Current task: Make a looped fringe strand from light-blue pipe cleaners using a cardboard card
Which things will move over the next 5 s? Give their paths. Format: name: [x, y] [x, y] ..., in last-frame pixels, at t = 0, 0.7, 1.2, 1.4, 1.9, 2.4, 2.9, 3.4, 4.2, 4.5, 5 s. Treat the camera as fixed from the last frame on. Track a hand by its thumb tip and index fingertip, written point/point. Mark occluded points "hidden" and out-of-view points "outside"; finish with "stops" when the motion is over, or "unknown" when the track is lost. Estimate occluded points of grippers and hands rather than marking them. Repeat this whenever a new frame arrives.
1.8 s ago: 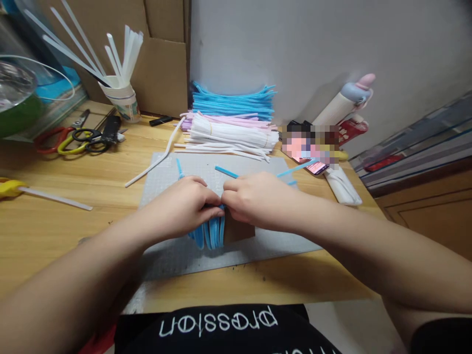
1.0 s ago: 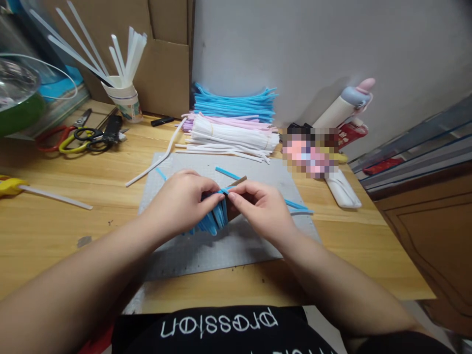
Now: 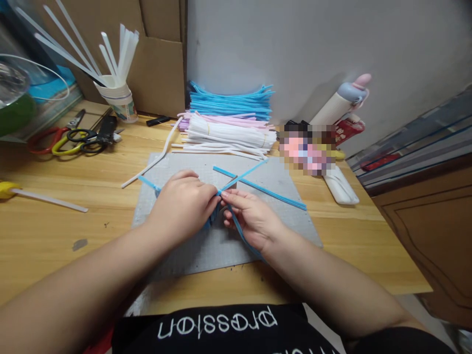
light-blue looped pipe cleaner fringe strand: [211, 212] [211, 216] [212, 219] [212, 221] [201, 242] [192, 258] [201, 225] [207, 219] [214, 213] [212, 212] [214, 210]
small brown cardboard card: [228, 195] [228, 197] [228, 207] [231, 211] [240, 243] [226, 279] [238, 220] [232, 215] [234, 216] [234, 215] [240, 210]
left hand: [217, 196]/[209, 203] [218, 197]/[210, 202] [219, 201]/[213, 204] [222, 205]/[216, 208] [222, 220]/[225, 225] [219, 240]/[211, 248] [217, 203]/[218, 205] [222, 200]/[212, 206] [224, 203]/[224, 204] [224, 206]/[222, 209] [224, 198]/[221, 192]
right hand: [219, 193]/[224, 195] [222, 196]/[231, 186] [229, 198]/[224, 193] [236, 201]/[226, 201] [238, 215]/[230, 220] [232, 248]/[227, 243] [252, 197]/[247, 184] [235, 208]/[226, 202] [240, 206]/[229, 202] [241, 208]/[230, 206] [247, 197]/[241, 197]

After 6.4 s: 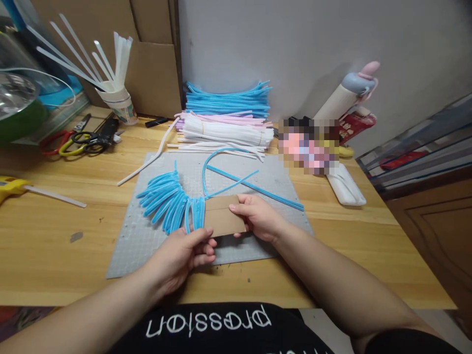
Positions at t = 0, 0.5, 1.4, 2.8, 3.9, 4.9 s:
light-blue looped pipe cleaner fringe strand: [171, 205] [170, 208] [170, 210] hidden [185, 215] [196, 198]
small brown cardboard card: [223, 215] [224, 216] [225, 218] [233, 220] [245, 178] [245, 178]
right hand: [228, 208]/[221, 205] [229, 210]/[222, 208] [229, 207]/[221, 198] [236, 201]/[232, 192] [268, 169]/[271, 158] [212, 199]/[212, 198]

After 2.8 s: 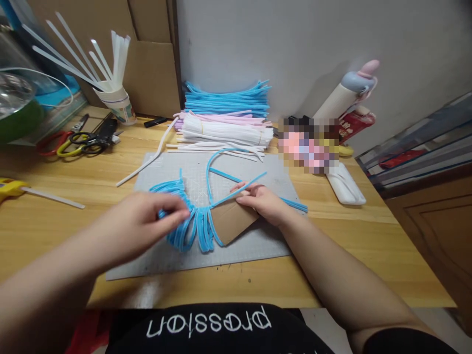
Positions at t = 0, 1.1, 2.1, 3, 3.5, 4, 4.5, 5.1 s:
light-blue looped pipe cleaner fringe strand: hidden [185, 216] [196, 198] [199, 202] [194, 223] [191, 219] [189, 221] [189, 225]
small brown cardboard card: [233, 220] [245, 178] stops
right hand: [236, 201]/[232, 192] [268, 169]/[271, 158] [211, 200]/[212, 198] [207, 201]/[209, 200] [208, 203]/[208, 206] [207, 208]/[208, 207] [205, 209]/[207, 206] [205, 212]/[208, 208]

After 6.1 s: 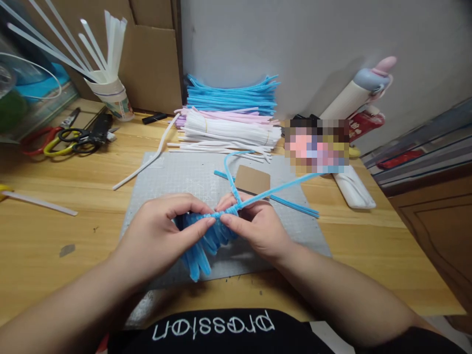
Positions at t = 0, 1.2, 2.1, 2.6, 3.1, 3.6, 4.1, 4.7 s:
light-blue looped pipe cleaner fringe strand: [204, 239] [201, 239] [201, 246] [201, 246] [201, 241] [201, 241] [197, 252] [194, 251]
right hand: [221, 219]/[220, 215] [221, 218]/[220, 212] [218, 225]/[220, 219] [218, 225]/[220, 219] [221, 221]/[220, 215] [222, 217]/[222, 211] [220, 219]/[220, 221] [211, 239]/[217, 231]

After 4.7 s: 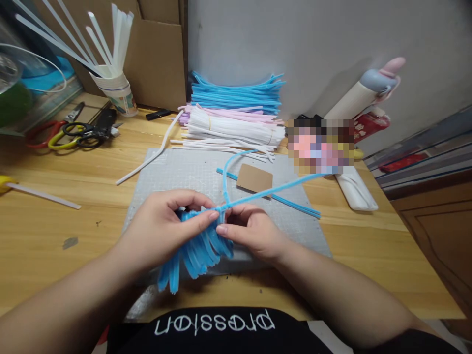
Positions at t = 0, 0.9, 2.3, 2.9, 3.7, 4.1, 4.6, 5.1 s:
light-blue looped pipe cleaner fringe strand: [197, 247] [182, 230] [203, 220] [196, 208] [203, 218] [203, 219] [202, 219] [198, 217]
left hand: [216, 214]/[216, 215] [198, 194]/[193, 196] [207, 195]/[207, 195] [199, 192]/[196, 194] [209, 201]/[209, 199] [210, 202]/[209, 202] [211, 203]/[210, 205] [206, 205]/[205, 212]
right hand: [213, 235]/[220, 228] [219, 225]/[223, 232] [203, 241]/[207, 233] [211, 226]/[213, 219] [218, 216]/[214, 204] [228, 218]/[217, 209] [224, 213]/[221, 216] [225, 206]/[232, 196]

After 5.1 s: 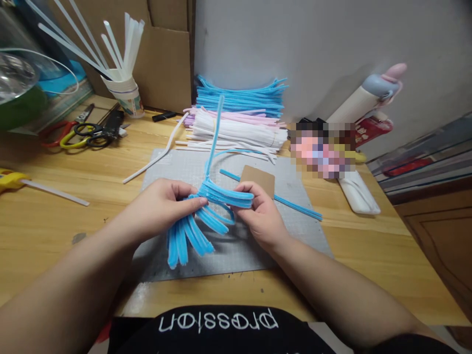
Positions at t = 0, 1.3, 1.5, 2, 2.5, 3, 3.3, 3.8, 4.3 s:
light-blue looped pipe cleaner fringe strand: [202, 215] [200, 204] [200, 206] [200, 207] [198, 210] [199, 204] stops
left hand: [211, 203]/[209, 211] [204, 190]/[203, 191] [203, 187]/[201, 194] stops
right hand: [229, 205]/[235, 196] [223, 215]/[223, 198] [229, 215]/[240, 202] [232, 216]/[233, 208] [228, 232]/[225, 231] [227, 228]/[224, 230] [228, 227]/[227, 228] [220, 225]/[215, 207] [226, 211]/[218, 204]

